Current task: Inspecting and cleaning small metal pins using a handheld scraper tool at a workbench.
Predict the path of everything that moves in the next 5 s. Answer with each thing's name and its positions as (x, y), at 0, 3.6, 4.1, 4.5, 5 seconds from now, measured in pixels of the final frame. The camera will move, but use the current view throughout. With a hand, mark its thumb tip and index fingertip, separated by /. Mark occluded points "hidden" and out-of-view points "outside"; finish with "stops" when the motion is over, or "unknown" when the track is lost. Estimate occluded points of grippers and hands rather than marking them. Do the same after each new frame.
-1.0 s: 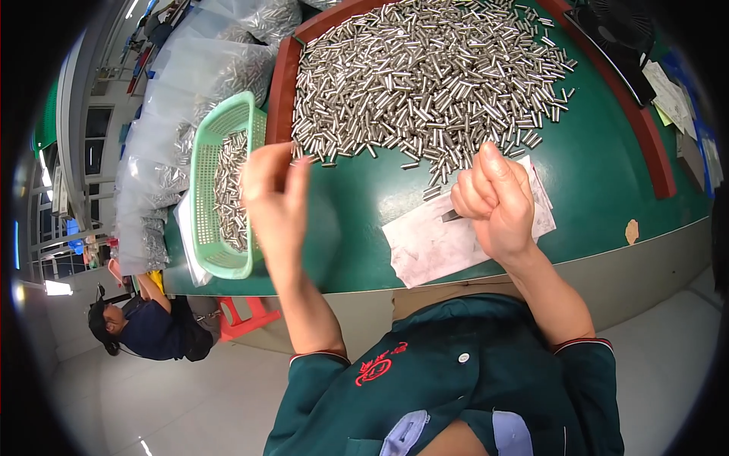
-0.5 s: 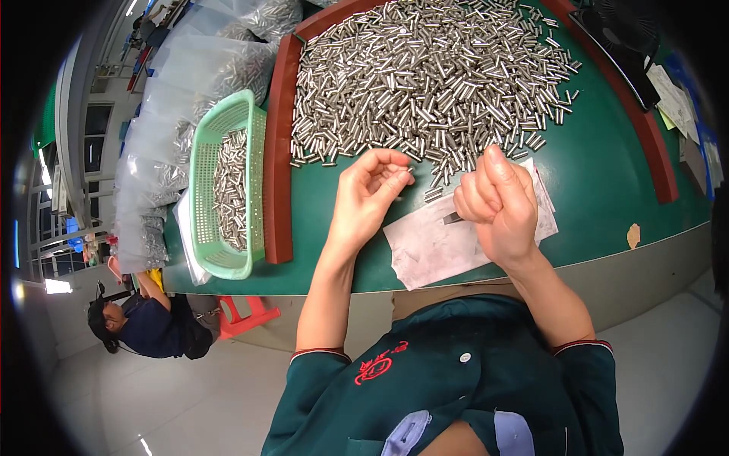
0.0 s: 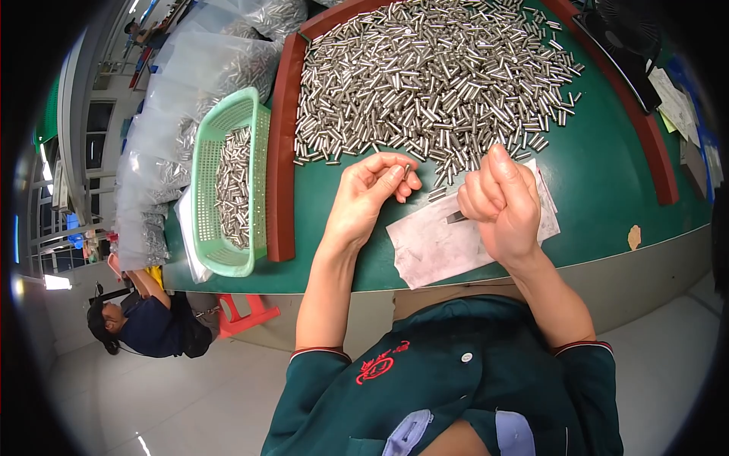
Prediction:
small metal pin: hidden hidden (389, 165) (389, 167) (441, 249)
left hand: (402, 169)/(411, 168) (382, 155)/(381, 159) (384, 167)/(389, 161) (381, 164)/(393, 160) (424, 214)/(420, 214)

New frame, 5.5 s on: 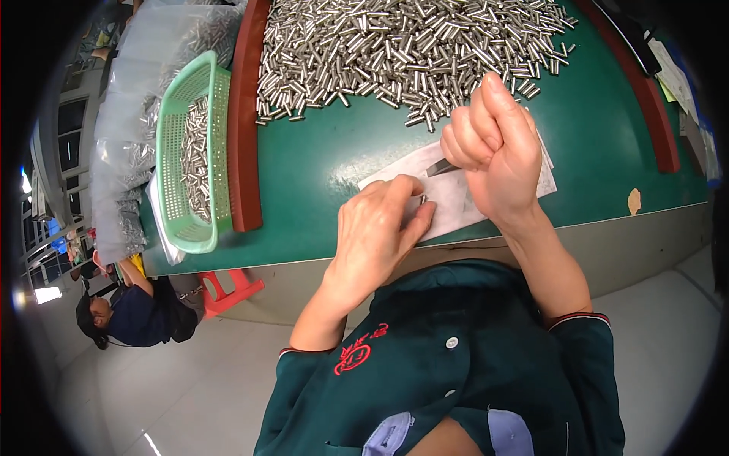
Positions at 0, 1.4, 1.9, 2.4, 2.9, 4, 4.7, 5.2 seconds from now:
small metal pin: (423, 199) (416, 176) (417, 176) (415, 176) (372, 147) hidden hidden hidden
small metal pin: hidden hidden hidden hidden hidden (377, 97) (388, 102) (416, 173)
left hand: (424, 208)/(410, 197) (402, 184)/(399, 180) (403, 183)/(400, 179) (406, 187)/(398, 185) (361, 143)/(379, 133) (371, 101)/(378, 93) (377, 105)/(388, 101) (408, 179)/(397, 180)
right hand: (492, 78)/(498, 144) (487, 80)/(496, 149) (480, 76)/(490, 147) (446, 112)/(462, 175) (466, 102)/(478, 164) unknown

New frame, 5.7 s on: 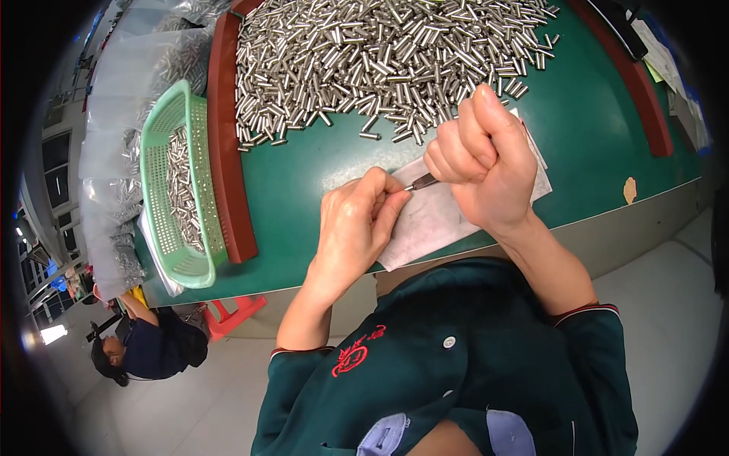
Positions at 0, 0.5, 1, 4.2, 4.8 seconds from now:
small metal pin: (408, 188) (407, 185) (341, 158) hidden hidden
small metal pin: hidden hidden hidden (325, 131) (396, 180)
left hand: (399, 193)/(388, 195) (397, 194)/(387, 195) (329, 148)/(352, 146) (315, 122)/(335, 127) (392, 188)/(382, 184)
right hand: (481, 89)/(489, 156) (472, 89)/(482, 162) (493, 93)/(500, 158) (495, 93)/(502, 157) (496, 83)/(500, 154)

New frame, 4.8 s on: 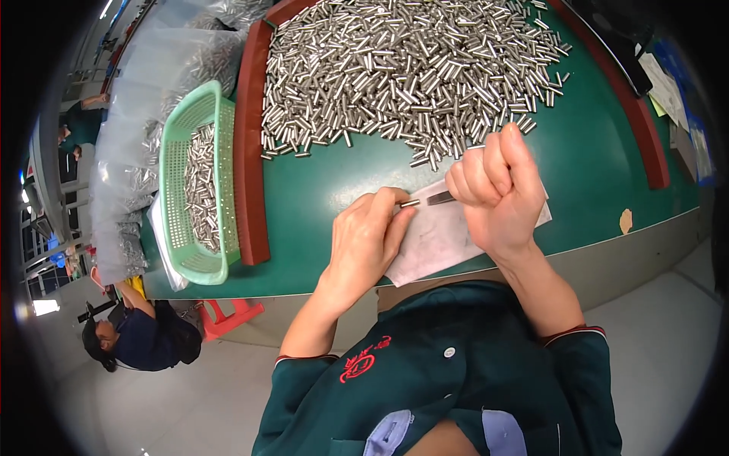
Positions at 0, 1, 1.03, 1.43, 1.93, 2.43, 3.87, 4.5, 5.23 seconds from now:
flat metal scraper tool: (440, 198) (428, 204) (428, 204) (423, 206) (422, 204) (422, 202) (430, 209) stops
small metal pin: (410, 203) (415, 200) (414, 200) (357, 189) hidden hidden hidden hidden hidden
small metal pin: hidden hidden hidden hidden hidden (370, 157) (413, 211) stops
left hand: (406, 210)/(397, 206) (404, 209)/(399, 210) (404, 209)/(399, 209) (350, 193)/(359, 189) (330, 150)/(341, 166) (362, 163)/(356, 165) (406, 218)/(395, 221) stops
right hand: (508, 124)/(506, 187) (462, 141)/(466, 204) (457, 146)/(463, 207) (480, 143)/(480, 200) (478, 141)/(481, 196) (480, 136)/(484, 197) (489, 130)/(491, 191) (485, 130)/(486, 192) (482, 130)/(487, 193)

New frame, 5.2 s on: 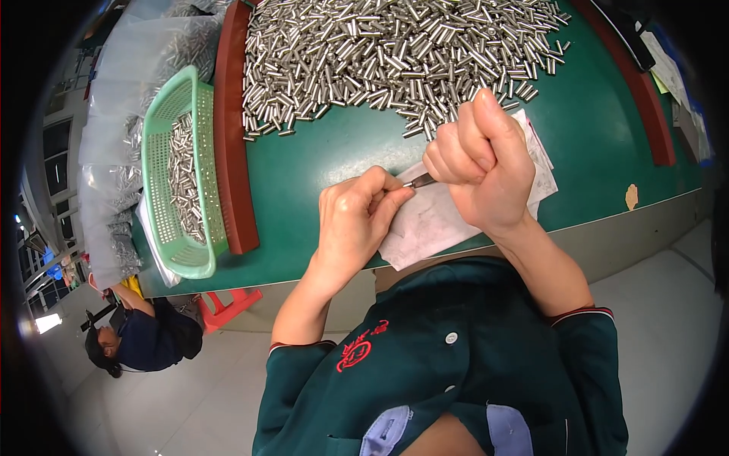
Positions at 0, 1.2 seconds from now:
small metal pin: (407, 185) (359, 168)
left hand: (402, 192)/(387, 197) (347, 155)/(366, 158)
right hand: (482, 91)/(490, 160) (457, 114)/(473, 174)

